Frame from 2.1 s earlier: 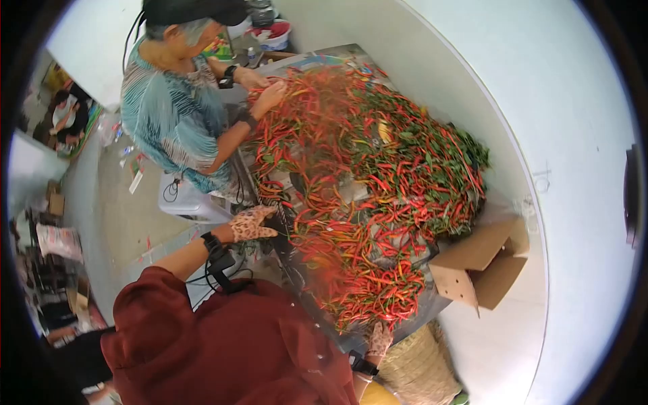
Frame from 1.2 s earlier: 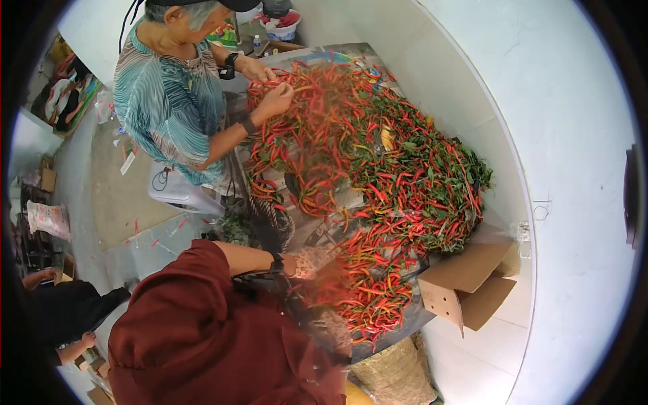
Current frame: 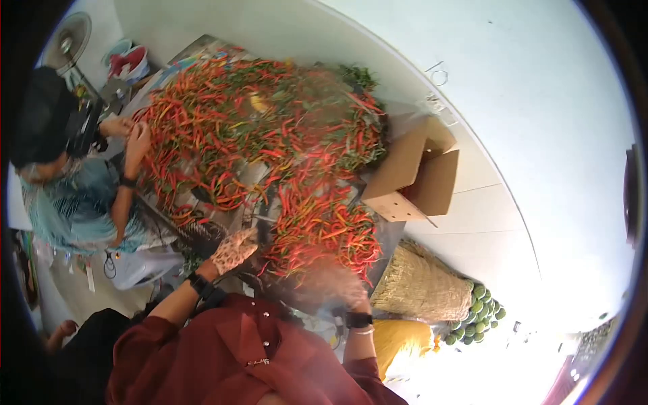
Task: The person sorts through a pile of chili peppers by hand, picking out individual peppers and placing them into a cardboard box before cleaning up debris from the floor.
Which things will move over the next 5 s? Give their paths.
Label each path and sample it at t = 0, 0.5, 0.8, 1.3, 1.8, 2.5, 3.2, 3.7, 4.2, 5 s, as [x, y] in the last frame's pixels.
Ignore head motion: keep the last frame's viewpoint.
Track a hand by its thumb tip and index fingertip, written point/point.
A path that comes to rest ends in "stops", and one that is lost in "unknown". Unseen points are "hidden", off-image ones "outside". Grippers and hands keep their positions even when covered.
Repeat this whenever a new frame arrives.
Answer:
cardboard box: [413, 176] [412, 170] [382, 172] [374, 182] [379, 181] [386, 189] [377, 181] [386, 183] [413, 188] [412, 180]
red chili pepper with green stem: hidden hidden hidden hidden hidden hidden hidden hidden [369, 230] [206, 249]
left hand: [255, 249]/[254, 229] [255, 267]/[252, 255] [260, 281]/[258, 270] [243, 292]/[240, 280] [245, 294]/[243, 283] [325, 242]/[343, 239] [375, 209]/[380, 182] [384, 207]/[386, 189] [364, 219]/[366, 216] [195, 243]/[188, 223]
right hand: [335, 282]/[337, 268] [436, 196]/[441, 193] [407, 209]/[416, 197] [389, 221]/[401, 206] [401, 222]/[402, 206] [405, 233]/[417, 219] [389, 246]/[407, 225] [406, 239]/[420, 223] [440, 220]/[445, 212] [449, 211]/[449, 206]

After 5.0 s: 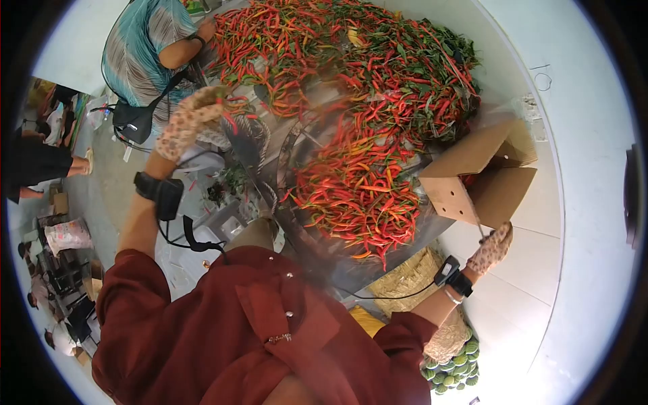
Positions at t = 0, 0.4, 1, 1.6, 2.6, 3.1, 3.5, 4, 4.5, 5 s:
red chili pepper with green stem: [231, 122] [209, 155] [189, 138] [165, 117] [317, 128] [330, 122] [329, 122] [280, 80] [261, 75] [275, 141]
left hand: [221, 107]/[227, 92] [202, 149]/[205, 137] [129, 151]/[134, 135] [148, 113]/[159, 100] [291, 115]/[307, 99] [315, 80]/[333, 96] [306, 97]/[319, 87] [248, 70]/[267, 57] [236, 60]/[252, 50] [251, 106]/[272, 103]
right hand: [505, 226]/[506, 223] [460, 244]/[467, 238] [386, 195]/[392, 185] [295, 166]/[297, 157] [251, 164]/[259, 142] [246, 152]/[257, 140] [231, 164]/[235, 154] [261, 184]/[274, 160] [357, 344]/[364, 340] [341, 298]/[353, 292]

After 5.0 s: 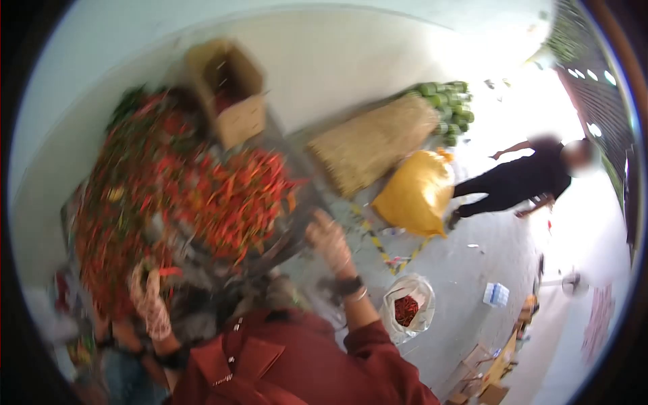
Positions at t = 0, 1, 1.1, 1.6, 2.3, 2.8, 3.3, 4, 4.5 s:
red chili pepper with green stem: [168, 271] [154, 307] [158, 303] [173, 290] [182, 284] [184, 287] [181, 287] [184, 289] [187, 294]
left hand: [142, 286]/[139, 268] [137, 324]/[131, 307] [143, 319]/[137, 303] [155, 298]/[151, 286] [164, 283]/[163, 276] [166, 285]/[169, 279] [166, 285]/[168, 279] [170, 289]/[169, 280] [173, 299]/[173, 289]
right hand: [309, 225]/[307, 213] [295, 204]/[294, 202] [299, 200]/[301, 194] [287, 204]/[288, 202] [265, 219]/[264, 215] [258, 223]/[255, 212] [246, 236]/[240, 228] [233, 255]/[230, 253] [233, 250]/[233, 246]

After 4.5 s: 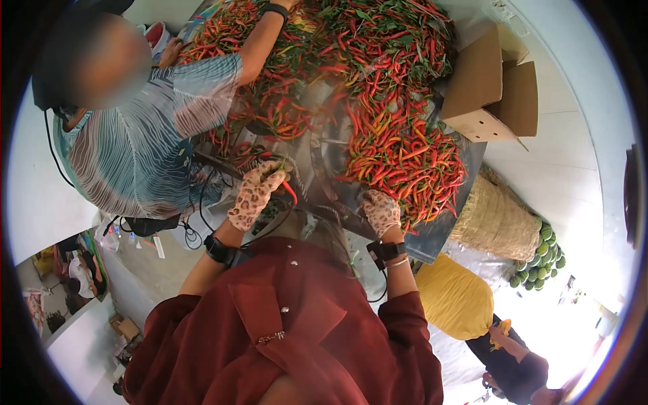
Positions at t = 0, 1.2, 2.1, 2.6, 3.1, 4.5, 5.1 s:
left hand: [271, 180]/[280, 171] [285, 180]/[289, 174] [331, 171]/[334, 161] [321, 185]/[321, 171] [287, 194]/[292, 185] [233, 122]/[234, 107] [275, 99]/[267, 67]
right hand: [365, 201]/[366, 195] [381, 198]/[384, 186] [355, 196]/[358, 180] [357, 195]/[357, 180] [355, 192]/[353, 176] [357, 182]/[354, 177] [357, 181]/[354, 178]

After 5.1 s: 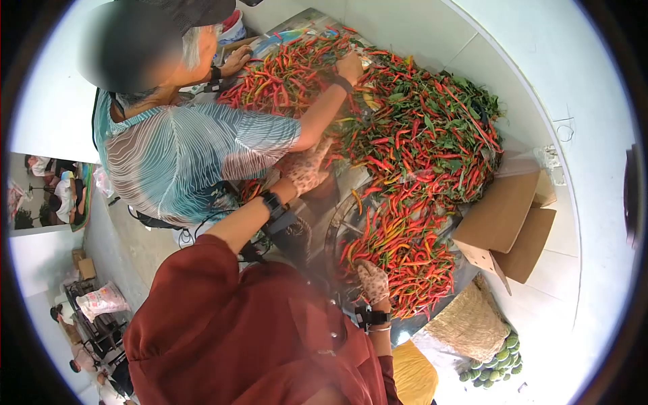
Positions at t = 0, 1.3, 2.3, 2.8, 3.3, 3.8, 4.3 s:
left hand: [323, 172]/[328, 139] [353, 135]/[353, 117] [313, 216]/[320, 196] [301, 226]/[308, 218] [309, 234]/[320, 222] [315, 229]/[326, 222] [374, 225]/[384, 218]
right hand: [361, 268]/[360, 263] [362, 268]/[361, 265] [352, 241]/[353, 230] [363, 245]/[366, 234] [358, 252]/[361, 239] [369, 260]/[370, 249] [374, 261]/[377, 252]

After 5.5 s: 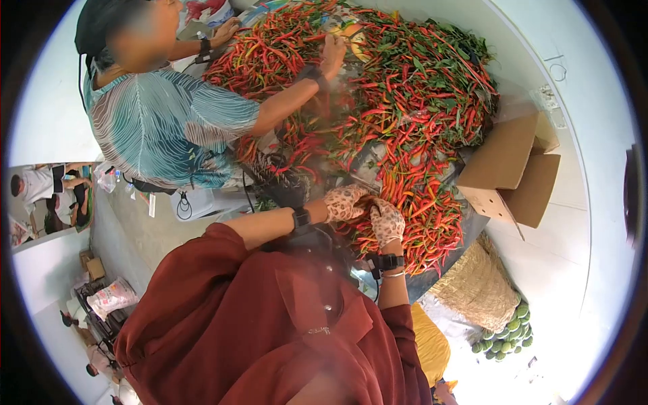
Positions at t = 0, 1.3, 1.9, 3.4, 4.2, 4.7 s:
left hand: [361, 209]/[365, 191] [326, 160]/[322, 144] [318, 164]/[316, 159] [335, 156]/[333, 142] [305, 179]/[312, 158] [294, 203]/[304, 177]
right hand: [374, 207]/[376, 199] [321, 203]/[321, 191] [332, 203]/[331, 194] [343, 198]/[344, 185] [334, 186]/[341, 163] [320, 192]/[317, 185]

